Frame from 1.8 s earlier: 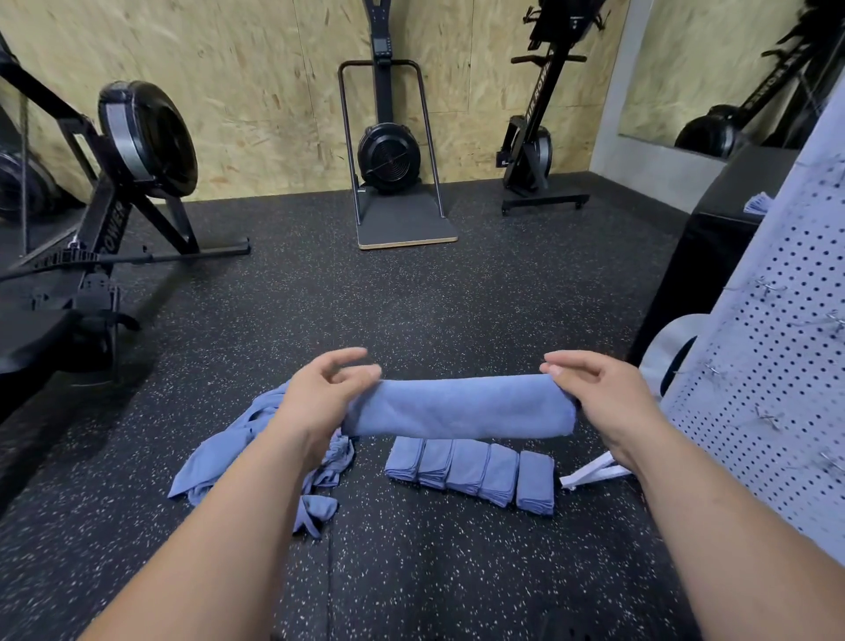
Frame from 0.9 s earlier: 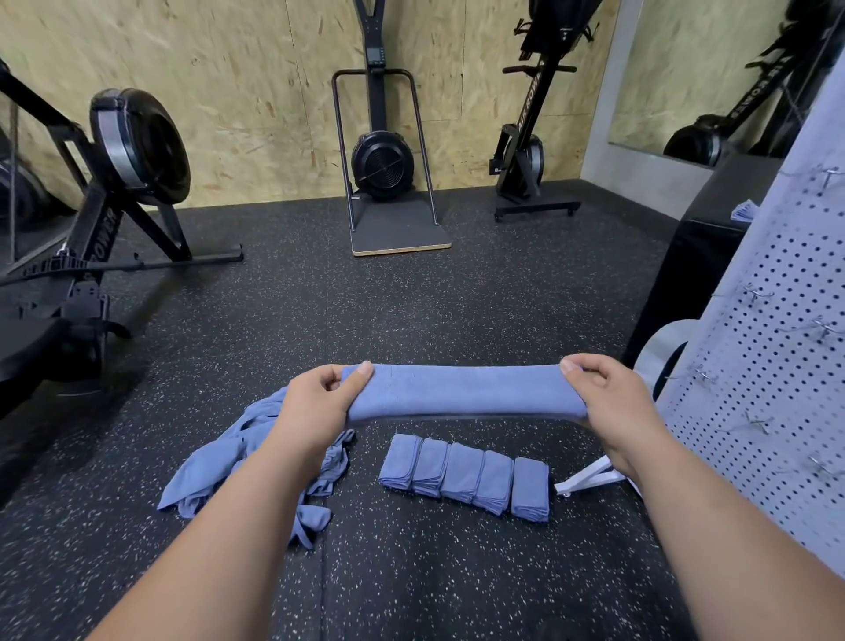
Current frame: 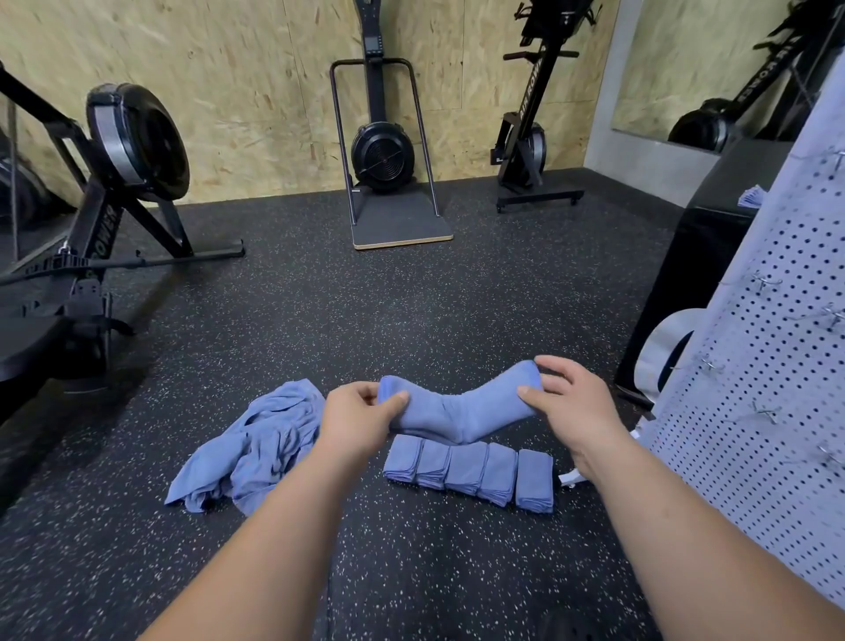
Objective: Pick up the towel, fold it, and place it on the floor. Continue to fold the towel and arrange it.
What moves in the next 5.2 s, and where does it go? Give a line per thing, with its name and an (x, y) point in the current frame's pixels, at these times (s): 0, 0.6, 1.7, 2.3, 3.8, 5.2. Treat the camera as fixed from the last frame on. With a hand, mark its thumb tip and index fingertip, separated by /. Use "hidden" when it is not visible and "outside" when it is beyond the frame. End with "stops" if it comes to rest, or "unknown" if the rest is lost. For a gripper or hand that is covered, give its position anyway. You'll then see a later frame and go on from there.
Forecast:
blue towel: (461, 414) (441, 425) (530, 471) (535, 455) (530, 464) (530, 464)
left hand: (404, 394)/(399, 403) (433, 423)/(415, 439) (515, 471)/(501, 470) (522, 474)/(529, 445) (312, 488)/(302, 451) (234, 400)/(238, 381)
right hand: (520, 393)/(533, 362) (469, 448)/(454, 426) (539, 494)/(549, 475) (548, 469)/(544, 448) (339, 455)/(349, 422) (285, 419)/(297, 405)

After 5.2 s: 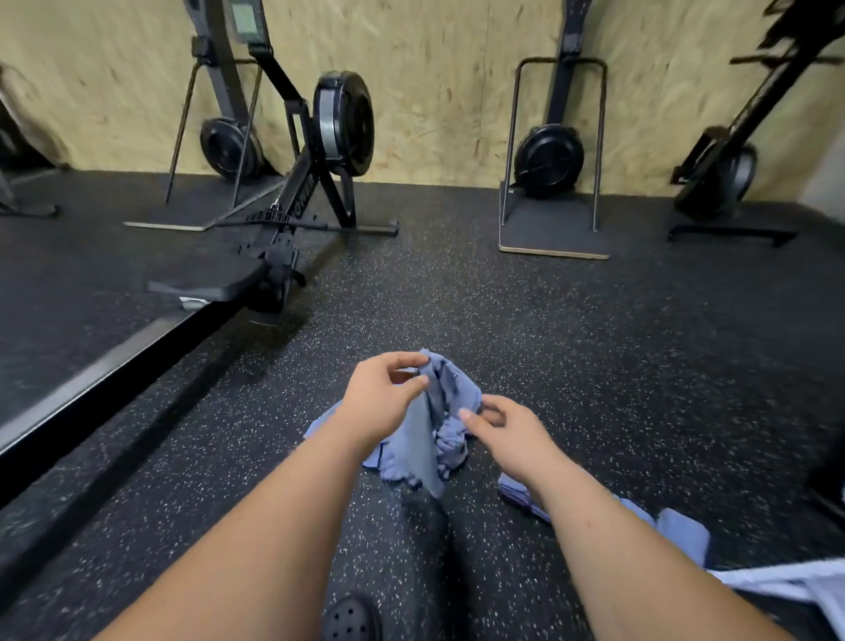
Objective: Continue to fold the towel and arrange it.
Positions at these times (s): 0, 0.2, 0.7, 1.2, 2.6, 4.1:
blue towel: (432, 418) (460, 466) (590, 608) (592, 494) (612, 487) (663, 554)
left hand: (421, 379)/(427, 362) (450, 406)/(458, 382) (584, 484)/(576, 421) (573, 402)/(568, 404) (550, 349)/(550, 362) (649, 453)/(643, 455)
right hand: (461, 411)/(469, 400) (505, 426)/(506, 411) (585, 448)/(572, 431) (657, 426)/(655, 426) (680, 468)/(692, 473) (662, 459)/(669, 456)

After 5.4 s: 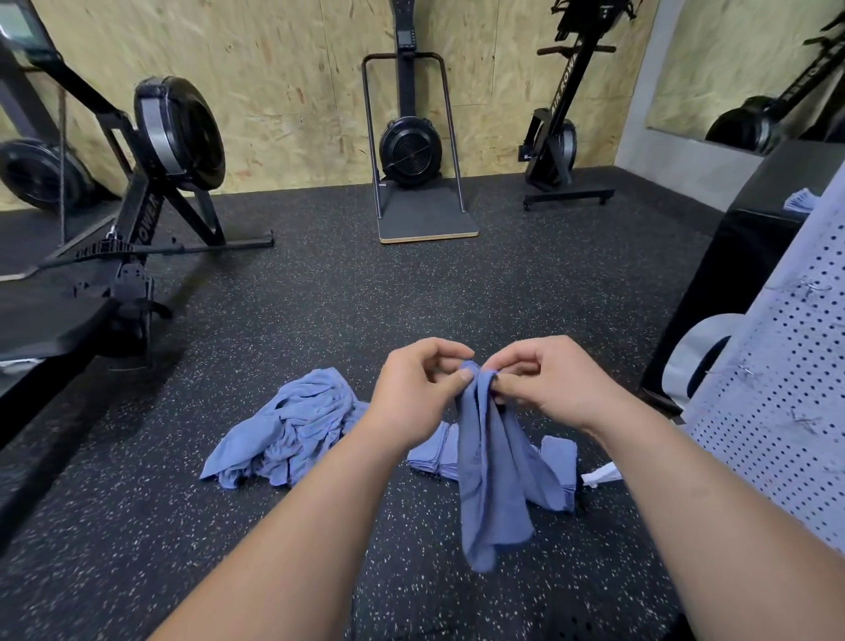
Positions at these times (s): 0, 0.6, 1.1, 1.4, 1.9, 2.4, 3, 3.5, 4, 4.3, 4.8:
blue towel: (492, 465) (479, 452) (475, 457) (461, 420) (449, 427) (463, 403) (484, 427) (471, 396) (465, 404) (477, 409) (485, 442)
left hand: (467, 374)/(470, 359) (473, 376)/(480, 361) (444, 368)/(445, 363) (410, 350)/(417, 336) (361, 339)/(366, 335) (361, 347)/(361, 347) (351, 350)/(359, 354) (361, 342)/(365, 350) (357, 321)/(364, 329) (375, 349)/(375, 359) (449, 363)/(448, 364)
right hand: (492, 383)/(487, 375) (489, 388)/(485, 363) (496, 407)/(492, 390) (535, 401)/(529, 398) (539, 398)/(537, 397) (562, 361)/(553, 354) (553, 346)/(568, 353) (556, 342)/(571, 347) (574, 324)/(576, 330) (562, 335)/(565, 344) (487, 348)/(487, 349)

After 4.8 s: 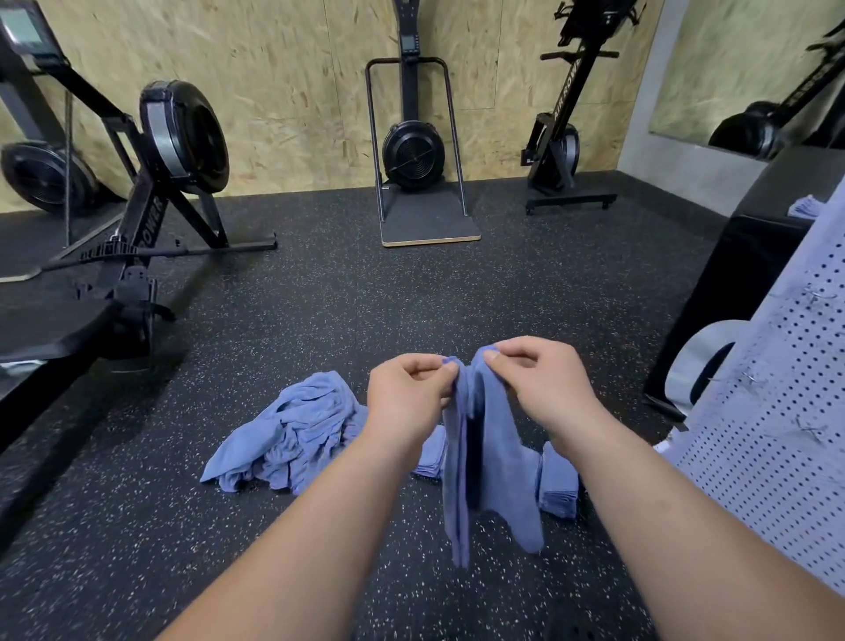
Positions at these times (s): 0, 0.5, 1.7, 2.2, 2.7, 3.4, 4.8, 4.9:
blue towel: (486, 449) (468, 442) (433, 430) (453, 415) (493, 452) (466, 423) (492, 443) (484, 433)
left hand: (451, 369)/(449, 370) (457, 376)/(458, 369) (432, 368)/(433, 365) (424, 369)/(424, 371) (465, 389)/(454, 353) (433, 344)/(435, 337) (486, 398)/(483, 394) (484, 392)/(477, 393)
right hand: (489, 354)/(489, 356) (468, 372)/(461, 362) (515, 384)/(521, 400) (514, 374)/(516, 379) (478, 382)/(475, 380) (503, 442)/(508, 428) (521, 384)/(520, 379) (525, 383)/(519, 377)

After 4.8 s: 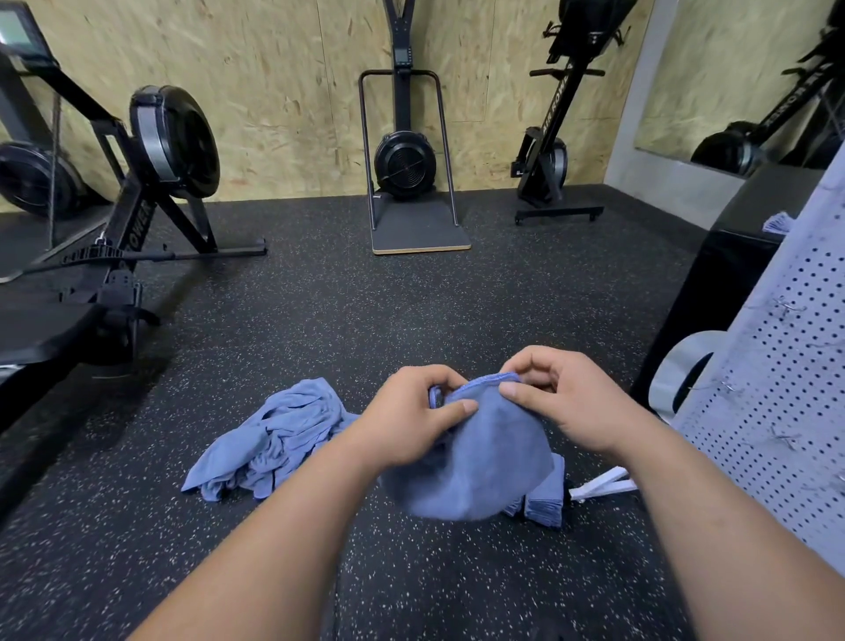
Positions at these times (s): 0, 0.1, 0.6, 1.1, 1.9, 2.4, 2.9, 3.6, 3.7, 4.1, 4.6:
blue towel: (475, 449) (467, 440) (457, 456) (455, 439) (468, 430) (490, 403) (460, 387) (466, 410) (463, 403) (470, 398) (470, 398)
left hand: (470, 405)/(467, 401) (468, 399)/(461, 400) (478, 401)/(474, 393) (458, 373)/(457, 375) (428, 352)/(430, 366) (417, 392)/(405, 390) (357, 360)/(351, 365) (359, 366)/(348, 350) (356, 359)/(339, 336) (367, 365)/(366, 336) (375, 391)/(383, 372)
right hand: (504, 391)/(504, 386) (509, 391)/(503, 384) (495, 391)/(488, 382) (493, 382)/(494, 375) (518, 367)/(522, 360) (587, 349)/(586, 344) (565, 350)/(566, 352) (555, 368)/(551, 343) (559, 370)/(552, 341) (566, 373)/(551, 353) (561, 402)/(548, 370)

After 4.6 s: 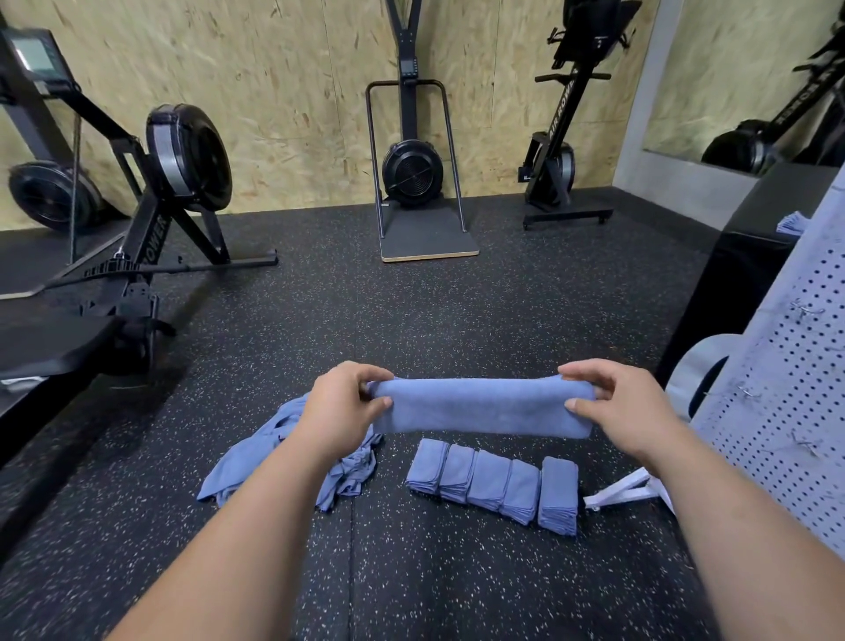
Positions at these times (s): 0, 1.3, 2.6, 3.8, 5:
blue towel: (481, 406) (468, 400) (486, 418) (520, 469) (521, 453)
left hand: (386, 400)/(394, 381) (370, 361)/(371, 370) (470, 412)/(466, 420) (509, 470)/(502, 451) (473, 480)/(467, 448)
right hand: (572, 410)/(559, 377) (556, 399)/(556, 383) (516, 397)/(517, 391) (532, 469)/(543, 466) (491, 468)/(496, 446)

